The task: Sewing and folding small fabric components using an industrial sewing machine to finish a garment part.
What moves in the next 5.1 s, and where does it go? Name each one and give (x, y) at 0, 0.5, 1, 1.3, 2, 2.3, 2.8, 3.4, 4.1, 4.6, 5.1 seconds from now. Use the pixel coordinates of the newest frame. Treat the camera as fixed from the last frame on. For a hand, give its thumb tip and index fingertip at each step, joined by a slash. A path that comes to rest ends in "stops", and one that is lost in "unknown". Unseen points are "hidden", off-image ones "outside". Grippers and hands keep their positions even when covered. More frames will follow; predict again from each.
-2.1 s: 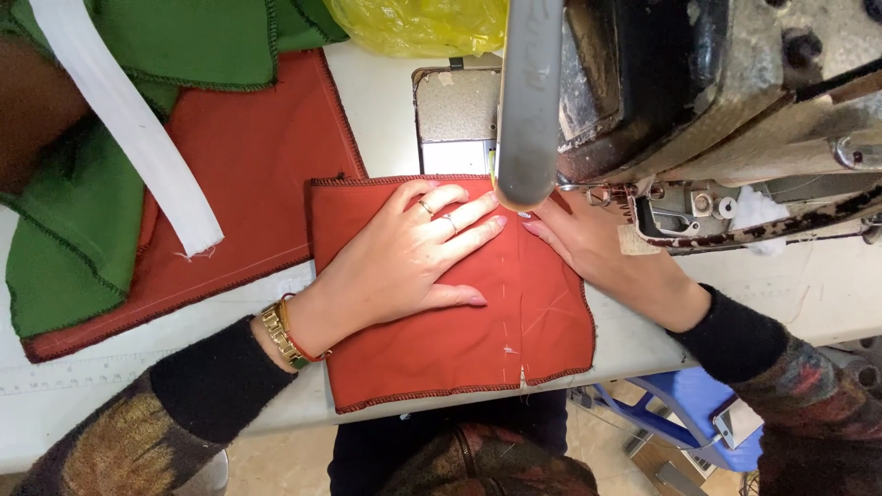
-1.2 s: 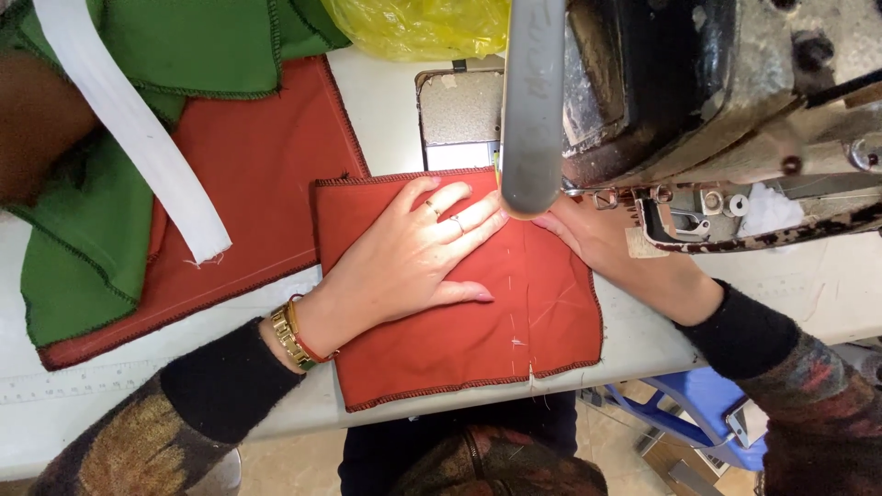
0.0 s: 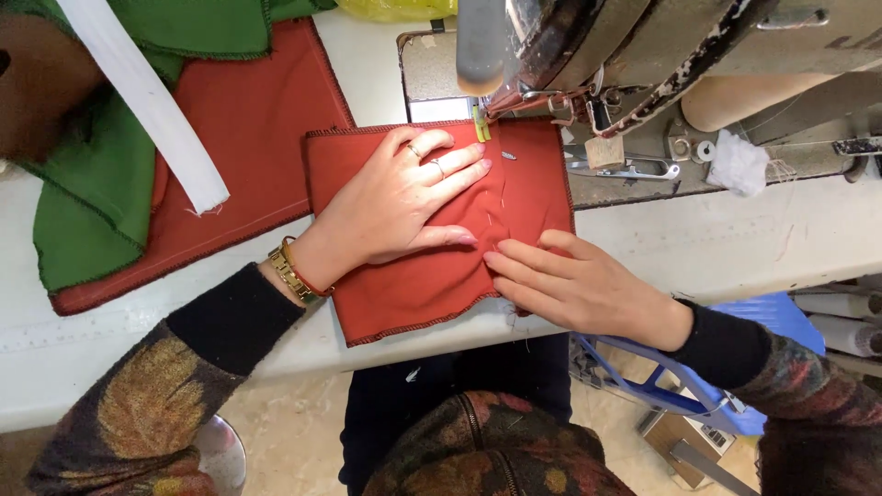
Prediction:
left hand: (478, 241)/(483, 163) (489, 278)/(486, 179) (457, 229)/(468, 208) (431, 195)/(437, 216) (448, 241)/(480, 210) (470, 238)/(485, 213) (460, 228)/(476, 216) (452, 245)/(485, 215) (477, 263)/(487, 224) (479, 262)/(484, 221) (445, 256)/(490, 218)
right hand: (521, 289)/(497, 278) (504, 305)/(499, 289) (533, 247)/(524, 226) (523, 256)/(513, 232) (522, 261)/(511, 230) (521, 262)/(511, 232) (520, 262)/(508, 232) (518, 266)/(506, 234) (526, 213)/(508, 177) (516, 207)/(494, 174) (509, 199)/(493, 151)

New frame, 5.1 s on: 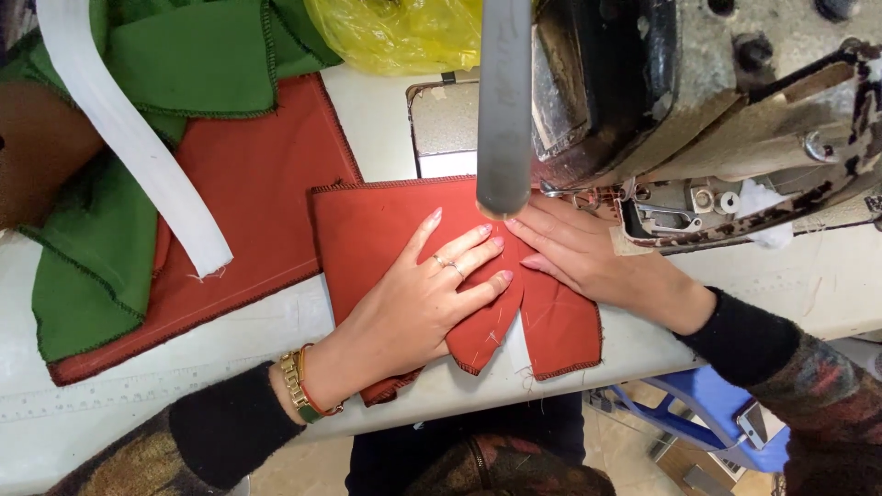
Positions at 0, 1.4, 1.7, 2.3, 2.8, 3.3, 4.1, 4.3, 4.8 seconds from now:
left hand: (457, 317)/(505, 280) (447, 311)/(501, 275) (464, 329)/(503, 272) (502, 343)/(499, 250) (499, 300)/(495, 226) (504, 306)/(495, 228) (506, 319)/(496, 239) (507, 327)/(499, 239) (477, 356)/(508, 296)
right hand: (525, 260)/(509, 212) (536, 232)/(541, 193) (534, 228)/(539, 192) (551, 206)/(525, 193) (521, 203)/(532, 202) (519, 226)/(525, 221) (538, 344)/(532, 335) (539, 357)/(534, 343) (546, 328)/(542, 292)

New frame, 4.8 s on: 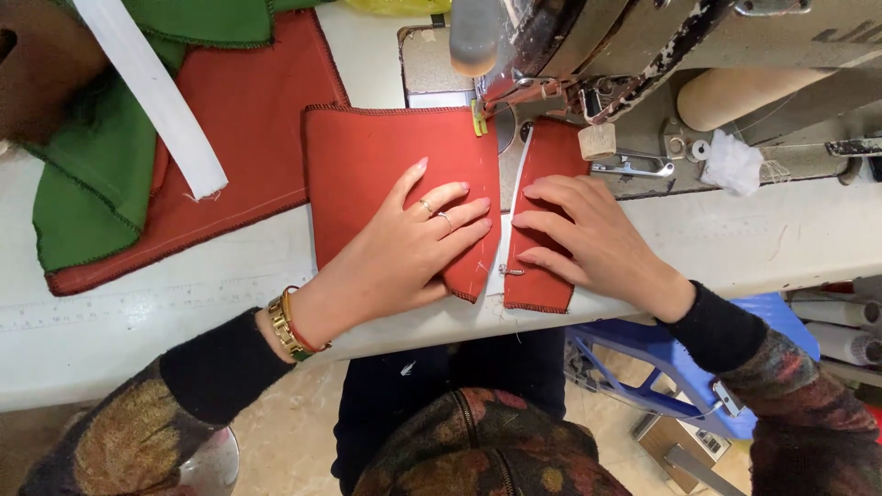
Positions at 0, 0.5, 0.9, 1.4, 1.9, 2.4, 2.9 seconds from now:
left hand: (455, 281)/(486, 222) (453, 217)/(466, 226) (465, 270)/(485, 228) (448, 260)/(481, 227) (435, 204)/(457, 206) (467, 246)/(487, 226) (454, 281)/(483, 233)
right hand: (521, 255)/(518, 222) (516, 249)/(511, 216) (515, 248)/(508, 216) (516, 250)/(509, 215) (515, 250)/(503, 217) (514, 252)/(503, 220) (528, 196)/(512, 168)

